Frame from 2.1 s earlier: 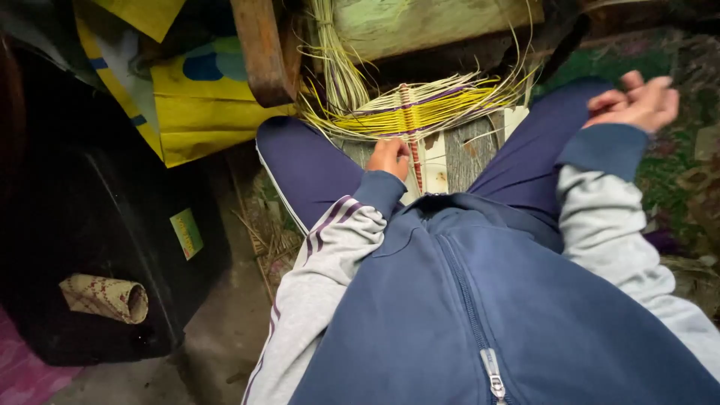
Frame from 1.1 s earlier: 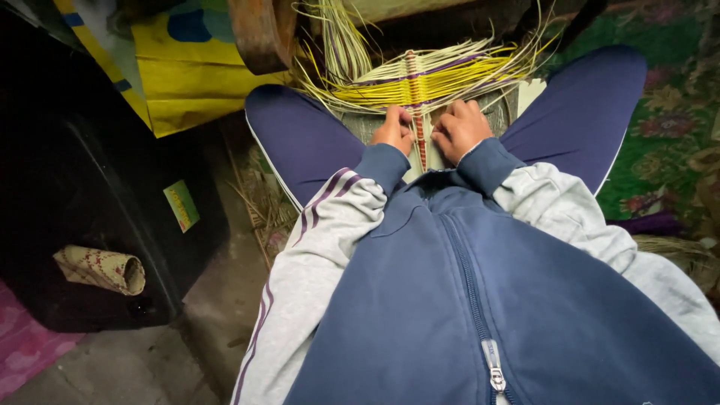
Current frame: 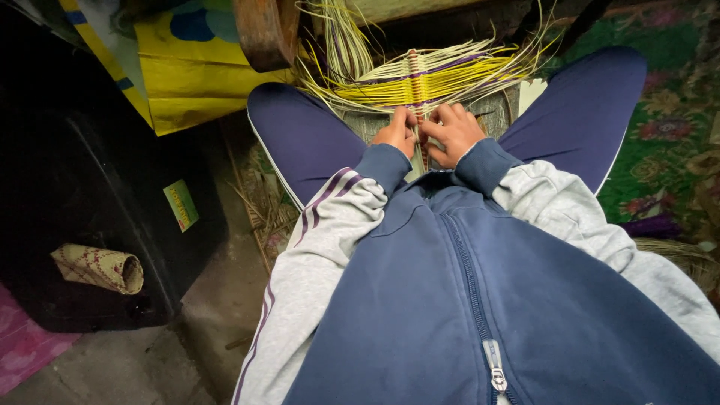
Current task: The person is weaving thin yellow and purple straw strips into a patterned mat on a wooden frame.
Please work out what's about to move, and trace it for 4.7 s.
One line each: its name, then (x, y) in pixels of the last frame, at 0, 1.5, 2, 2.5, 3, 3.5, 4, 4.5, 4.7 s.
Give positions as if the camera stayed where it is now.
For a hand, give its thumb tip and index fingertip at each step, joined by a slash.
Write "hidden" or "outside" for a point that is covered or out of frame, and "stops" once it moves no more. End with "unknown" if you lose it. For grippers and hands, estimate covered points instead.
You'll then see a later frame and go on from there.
tied bundle of straw strips: (345, 38) (345, 38) (345, 38) outside outside outside outside outside outside
long pale straw strip: hidden hidden hidden hidden hidden hidden (359, 16) (418, 77) (424, 67)
left hand: (412, 140)/(412, 125) (406, 131)/(406, 116) (368, 61)/(372, 49) (363, 31)/(350, 31) outside outside/(345, 1) outside outside/(296, 4) (334, 31)/(322, 12)
right hand: (428, 148)/(427, 137) (432, 146)/(429, 134) (434, 141)/(430, 134) (446, 132)/(442, 127) (372, 46)/(378, 41) (368, 31)/(377, 22) (359, 16)/(367, 23) (426, 124)/(420, 119) (423, 106)/(418, 104)

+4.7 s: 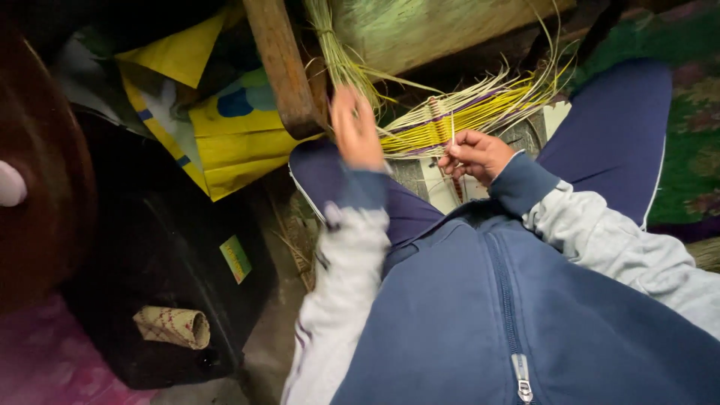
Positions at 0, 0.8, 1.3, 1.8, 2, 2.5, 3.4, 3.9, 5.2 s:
long pale straw strip: (450, 115) (472, 114) (520, 102) (497, 113) (474, 116) (445, 130) (436, 132) (422, 133) (400, 140)
left hand: (364, 100)/(352, 86) (362, 126)/(367, 122) (387, 128)/(386, 120) (385, 128)/(382, 127) (378, 130)/(377, 125) (421, 129)/(418, 123) (435, 132)/(429, 126) (418, 131)/(418, 131) (353, 135)/(339, 132)
right hand: (454, 149)/(449, 147) (535, 90)/(528, 105) (620, 79)/(622, 44) (463, 130)/(464, 124) (491, 119)/(489, 111) (448, 130)/(451, 130) (439, 132)/(441, 130) (425, 130)/(428, 129) (445, 123)/(449, 121)

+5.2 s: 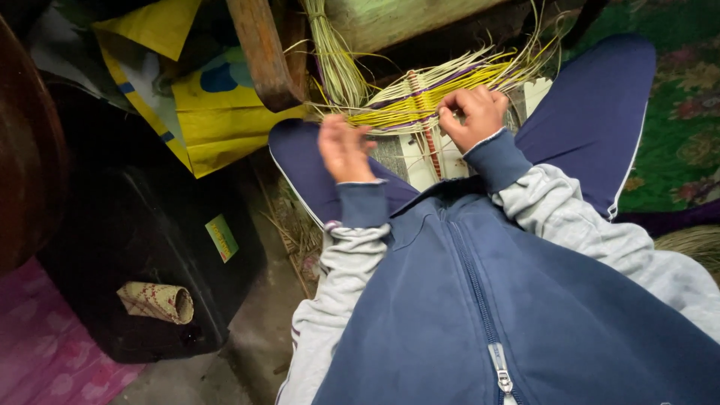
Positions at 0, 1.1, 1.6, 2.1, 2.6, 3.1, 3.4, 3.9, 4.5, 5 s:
long pale straw strip: (394, 127) (351, 142) (388, 130) (332, 143) (356, 141) (377, 133) (379, 131) (410, 127) stops
left hand: (345, 122)/(331, 119) (334, 130)/(335, 132) (411, 125)/(405, 121) (355, 122)/(356, 126) (410, 124)/(403, 116) (379, 122)/(375, 127) (344, 129)/(343, 130) (411, 127)/(405, 122) (396, 122)/(396, 130) (404, 125)/(403, 131)
right hand: (440, 110)/(445, 108) (437, 108)/(445, 108) (410, 122)/(417, 122) (434, 109)/(441, 110) (410, 121)/(416, 120) (432, 111)/(438, 109) (449, 106)/(451, 108) (417, 125)/(421, 123) (419, 128)/(418, 120) (416, 135)/(417, 122)

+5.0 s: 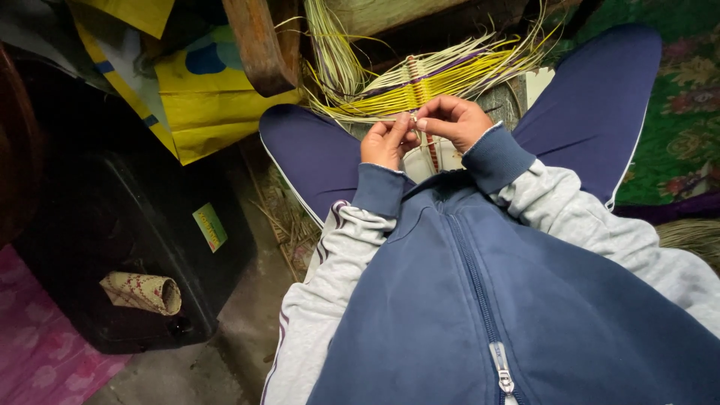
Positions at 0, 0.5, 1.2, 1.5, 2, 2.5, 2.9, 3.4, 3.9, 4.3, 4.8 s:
long pale straw strip: (414, 117) (416, 116) (415, 118) (415, 118) (433, 110) (418, 118) (431, 116) (436, 110) (501, 81) (510, 99) (522, 105)
left hand: (406, 116)/(404, 122) (404, 116)/(403, 124) (411, 116)/(407, 124) (405, 114)/(405, 124) (386, 117)/(385, 115) (409, 117)/(404, 113) (380, 117)/(379, 124) (413, 116)/(409, 124) (338, 121)/(339, 127) (408, 121)/(401, 124) (420, 131)/(417, 128)
right hand: (418, 126)/(419, 113) (417, 118)/(419, 114) (417, 120)/(423, 119) (419, 117)/(426, 118) (463, 93)/(468, 95) (422, 122)/(421, 111) (460, 108)/(463, 105) (427, 109)/(429, 108) (586, 46)/(590, 60) (475, 125)/(462, 113) (475, 110)/(476, 113)

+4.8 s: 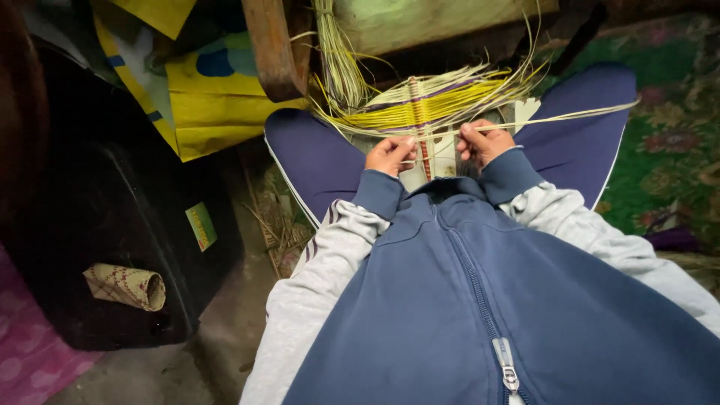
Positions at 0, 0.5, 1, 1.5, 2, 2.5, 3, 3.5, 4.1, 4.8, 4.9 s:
long pale straw strip: (506, 124) (512, 113) (520, 134) (536, 144) (538, 139) (539, 139) (538, 143) (538, 140) stops
left hand: (411, 142)/(408, 139) (412, 138)/(409, 139) (432, 147)/(429, 144) (411, 149)/(407, 149) (432, 165)/(429, 163) (427, 152)/(426, 153) (426, 153)/(426, 152) (421, 153)/(424, 150) stops
right hand: (464, 125)/(464, 129) (463, 151)/(463, 146) (454, 153)/(446, 145) (445, 142)/(447, 140) (454, 147)/(457, 142) (451, 151)/(454, 148) (444, 148)/(448, 144) (441, 147)/(446, 144) stops

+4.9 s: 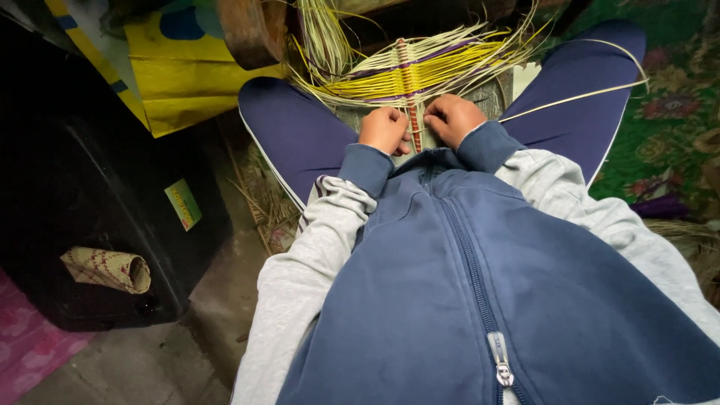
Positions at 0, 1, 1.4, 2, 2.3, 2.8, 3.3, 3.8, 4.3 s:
long pale straw strip: (531, 110) (523, 112) (492, 123) (420, 126) stops
left hand: (405, 121)/(407, 126) (395, 135)/(399, 135) (267, 158)/(269, 160) (402, 121)/(401, 118) (403, 122)/(401, 124) (403, 124)/(400, 124) (405, 124)/(401, 126) (387, 121)/(386, 122) (390, 127)/(389, 130)

